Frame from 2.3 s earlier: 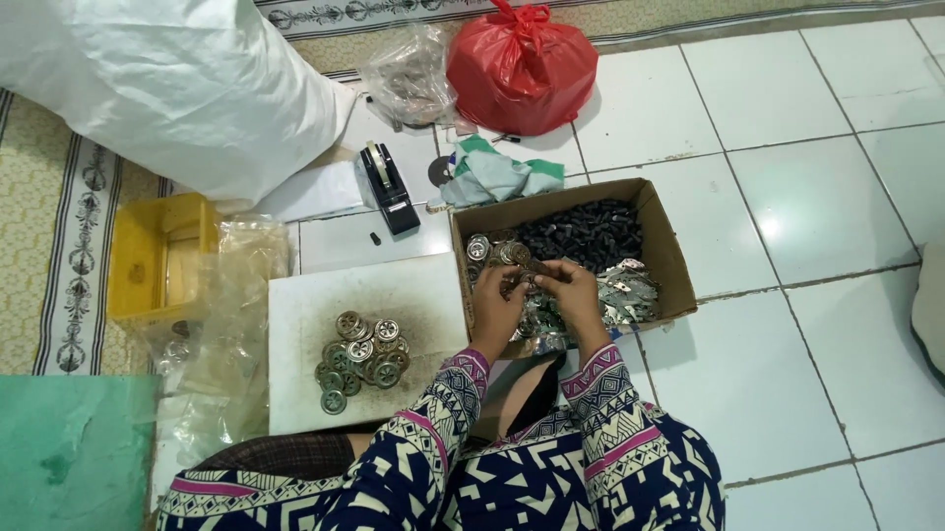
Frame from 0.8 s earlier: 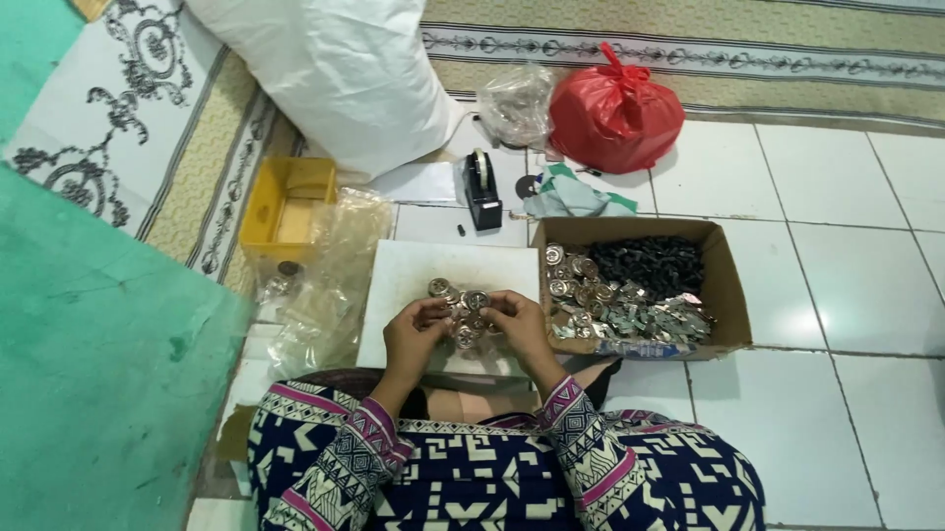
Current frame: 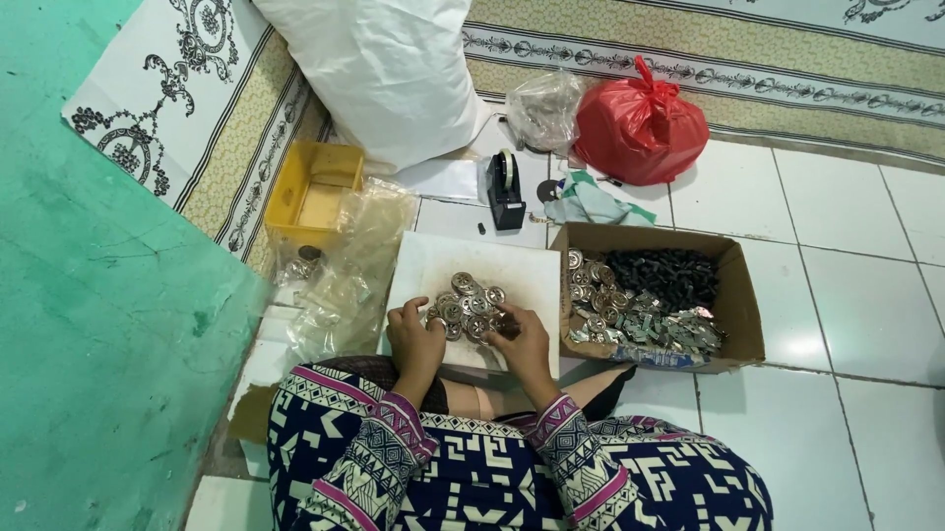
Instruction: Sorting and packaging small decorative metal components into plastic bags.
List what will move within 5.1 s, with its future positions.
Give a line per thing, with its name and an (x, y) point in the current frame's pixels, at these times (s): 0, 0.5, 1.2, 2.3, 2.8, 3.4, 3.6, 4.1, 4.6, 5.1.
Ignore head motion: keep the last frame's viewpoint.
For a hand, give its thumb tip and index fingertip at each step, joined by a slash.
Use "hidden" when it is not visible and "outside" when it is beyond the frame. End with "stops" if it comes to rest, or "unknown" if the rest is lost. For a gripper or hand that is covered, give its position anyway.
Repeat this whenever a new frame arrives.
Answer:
small clear plastic bag: hidden hidden (362, 251) (344, 231) (528, 263) (609, 261) (526, 273) (419, 295) (409, 330) (435, 335)
left hand: (433, 324)/(425, 303) (421, 294)/(411, 278) (355, 267)/(346, 258) (323, 250)/(308, 260) (493, 247)/(490, 246) (589, 232)/(579, 226) (498, 260)/(467, 237) (416, 316)/(410, 305) (392, 331)/(388, 314) (434, 356)/(428, 318)
right hand: (482, 339)/(497, 306) (462, 313)/(467, 288) (361, 245)/(387, 196) (383, 231)/(385, 228) (575, 287)/(571, 286) (635, 305)/(623, 296) (577, 295)/(587, 278) (451, 308)/(457, 319) (425, 350)/(420, 302) (445, 331)/(456, 292)

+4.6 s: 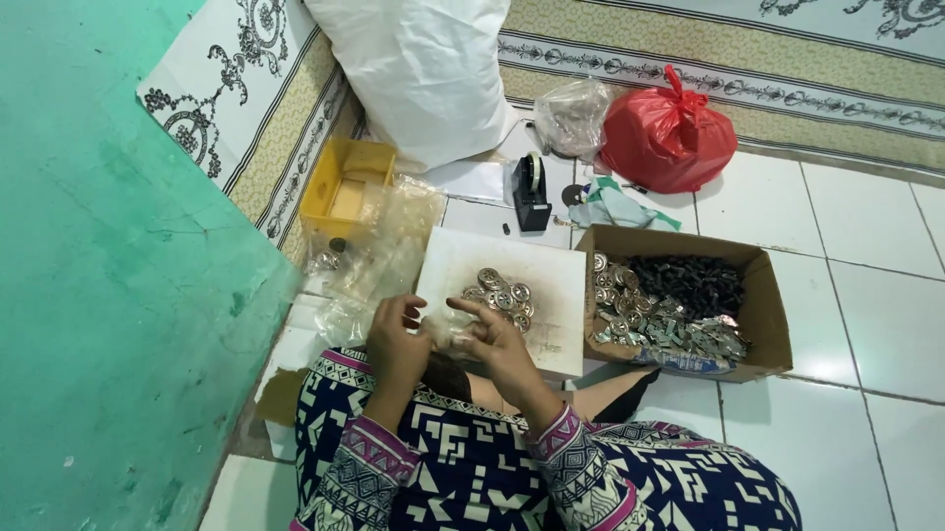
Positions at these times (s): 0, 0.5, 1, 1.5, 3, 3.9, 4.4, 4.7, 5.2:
small clear plastic bag: (442, 324) (467, 331) (444, 331) (466, 339) (485, 322) (476, 315) (480, 315) (482, 313) (468, 313)
left hand: (423, 326)/(421, 308) (467, 350)/(461, 313) (429, 334)/(418, 301) (474, 369)/(470, 353) (480, 330)/(484, 311) (480, 322)/(476, 296) (480, 327)/(486, 293) (476, 325)/(486, 293) (461, 319)/(470, 291)
right hand: (458, 344)/(453, 297) (475, 328)/(486, 289) (448, 341)/(451, 296) (476, 316)/(488, 277) (519, 325)/(523, 303) (493, 315)/(492, 297) (495, 321)/(492, 305) (492, 324)/(500, 304) (526, 312)/(527, 290)

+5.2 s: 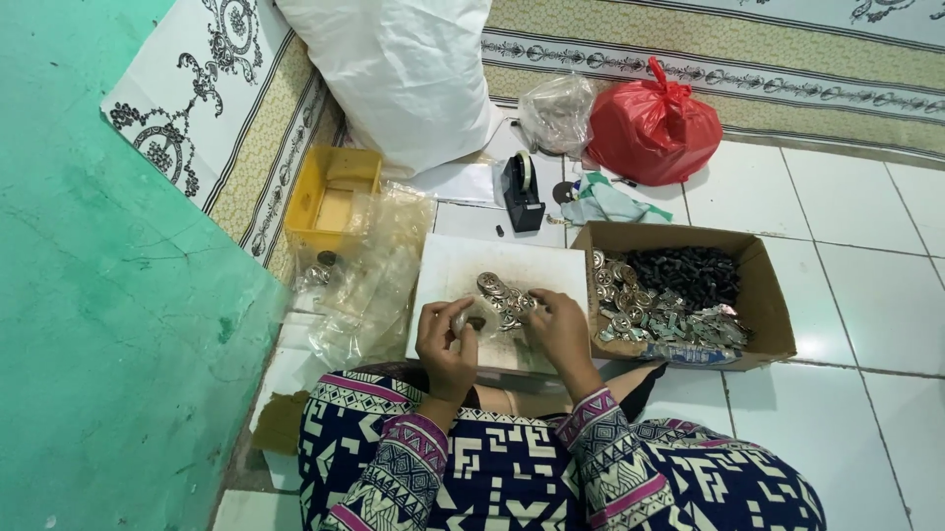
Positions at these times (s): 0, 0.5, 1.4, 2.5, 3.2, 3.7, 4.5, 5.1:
small clear plastic bag: (474, 322) (498, 329) (494, 321) (491, 316) (499, 322) (491, 317) (492, 316) (500, 320)
left hand: (467, 328)/(475, 299) (483, 329)/(493, 308) (491, 325)/(492, 295) (480, 322)/(481, 298) (488, 324)/(492, 298) (489, 322)/(493, 295) (476, 325)/(482, 302) (486, 323)/(489, 301)
right hand: (529, 315)/(530, 293) (516, 331)/(514, 311) (509, 316)/(511, 303) (510, 326)/(505, 304) (541, 323)/(540, 306) (509, 314)/(501, 294) (516, 321)/(499, 294) (542, 315)/(541, 302)

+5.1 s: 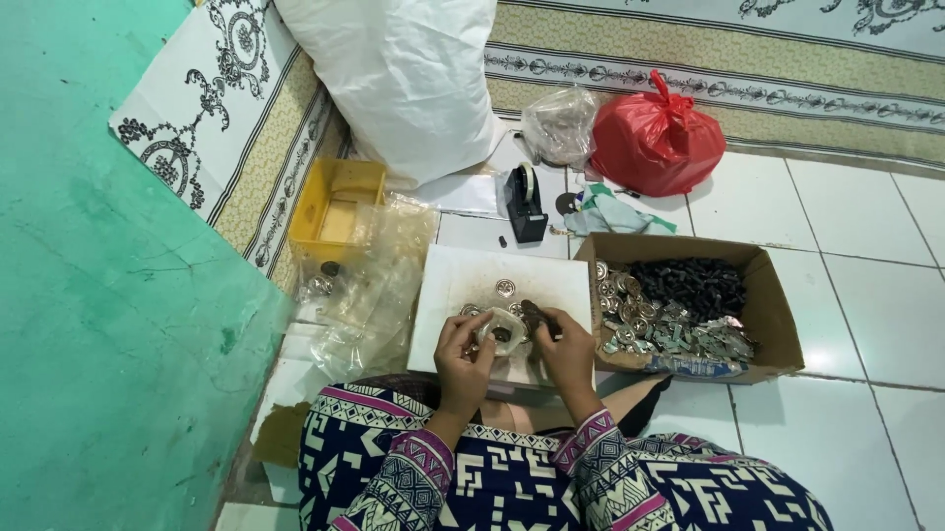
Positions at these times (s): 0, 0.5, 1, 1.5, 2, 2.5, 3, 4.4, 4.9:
right hand: (544, 326)/(543, 313) (521, 334)/(518, 317) (512, 329)/(507, 305) (507, 324)/(509, 303) (520, 345)/(508, 314) (513, 343)/(518, 319) (536, 319)/(529, 293) (500, 338)/(497, 314) (530, 317)/(538, 293)

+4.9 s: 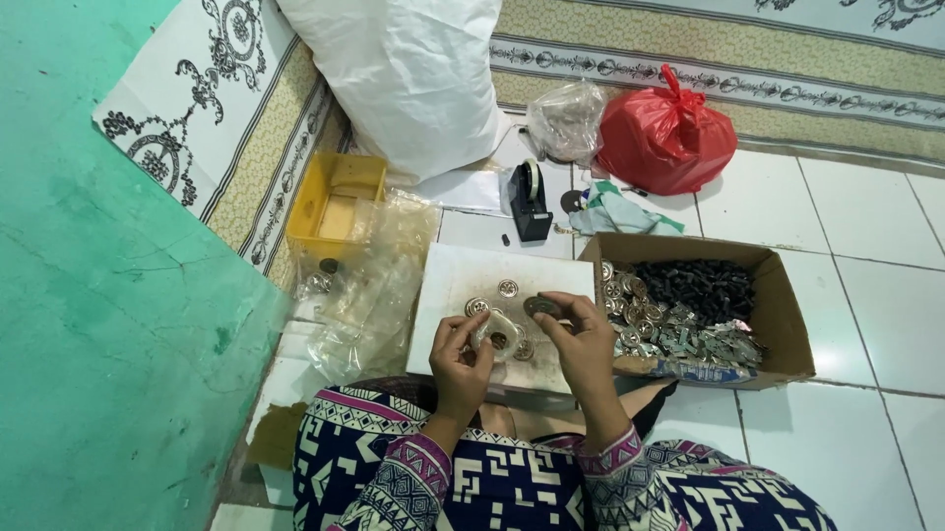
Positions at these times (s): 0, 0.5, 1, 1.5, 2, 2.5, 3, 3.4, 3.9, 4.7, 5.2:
small clear plastic bag: (498, 336) (495, 338) (502, 342) (497, 337) (488, 338) (524, 390) (527, 387) (512, 350) (498, 337) (535, 391) (470, 294)
left hand: (484, 342)/(489, 312) (482, 345)/(485, 314) (487, 345)/(491, 318) (486, 339)/(482, 310) (484, 342)/(483, 310) (519, 397)/(532, 380) (518, 389)/(528, 369) (502, 346)/(502, 327) (494, 333)/(491, 316) (525, 386)/(541, 362) (464, 299)/(457, 282)
right hand: (535, 320)/(544, 295) (537, 318)/(526, 302) (521, 359)/(511, 334) (522, 352)/(524, 333) (495, 343)/(493, 325) (493, 330)/(463, 305) (494, 340)/(483, 313) (519, 319)/(522, 302) (518, 339)/(500, 312) (511, 346)/(502, 326) (505, 350)/(509, 329)

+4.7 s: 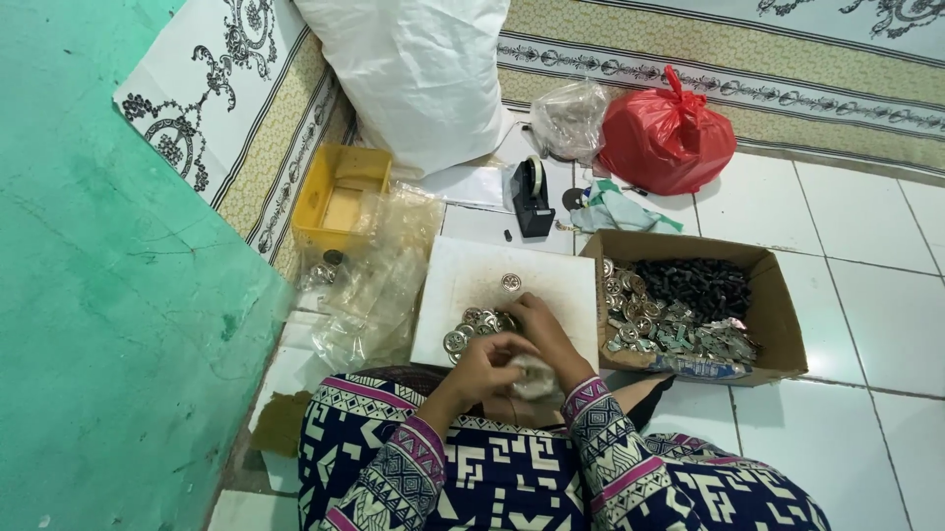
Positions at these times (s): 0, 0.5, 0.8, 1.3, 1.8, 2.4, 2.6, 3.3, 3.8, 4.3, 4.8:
small clear plastic bag: (532, 378) (469, 281) (472, 285) (462, 286) (436, 282) (452, 283) (476, 290) (487, 290) (469, 296) (470, 299) (473, 303)
bunch of round silver metal discs: (475, 332) (475, 332) (475, 332) (475, 332) (463, 331) (474, 324) (482, 330) (503, 270) (478, 289) (473, 287) (473, 295)
single round silver metal disc: (511, 282) (511, 282) (511, 282) (511, 282) (511, 282) (511, 282) (511, 282) (501, 262) hidden hidden hidden
left hand: (522, 373)/(537, 350) (463, 286)/(456, 270) (460, 286)/(455, 269) (456, 285)/(455, 266) (417, 273)/(408, 264) (446, 283)/(435, 270) (468, 290)/(456, 270) (472, 290)/(469, 270) (459, 287)/(455, 271) (455, 287)/(454, 276) (460, 295)/(455, 276)
right hand: (507, 337)/(499, 317) (502, 340)/(506, 319) (511, 317)/(527, 302) (480, 276)/(472, 270) (469, 324)/(481, 286) (468, 339)/(474, 317) (476, 339)/(481, 321) (489, 268)/(493, 253) (490, 293)/(480, 286) (478, 288)/(463, 277) (473, 286)/(474, 283)

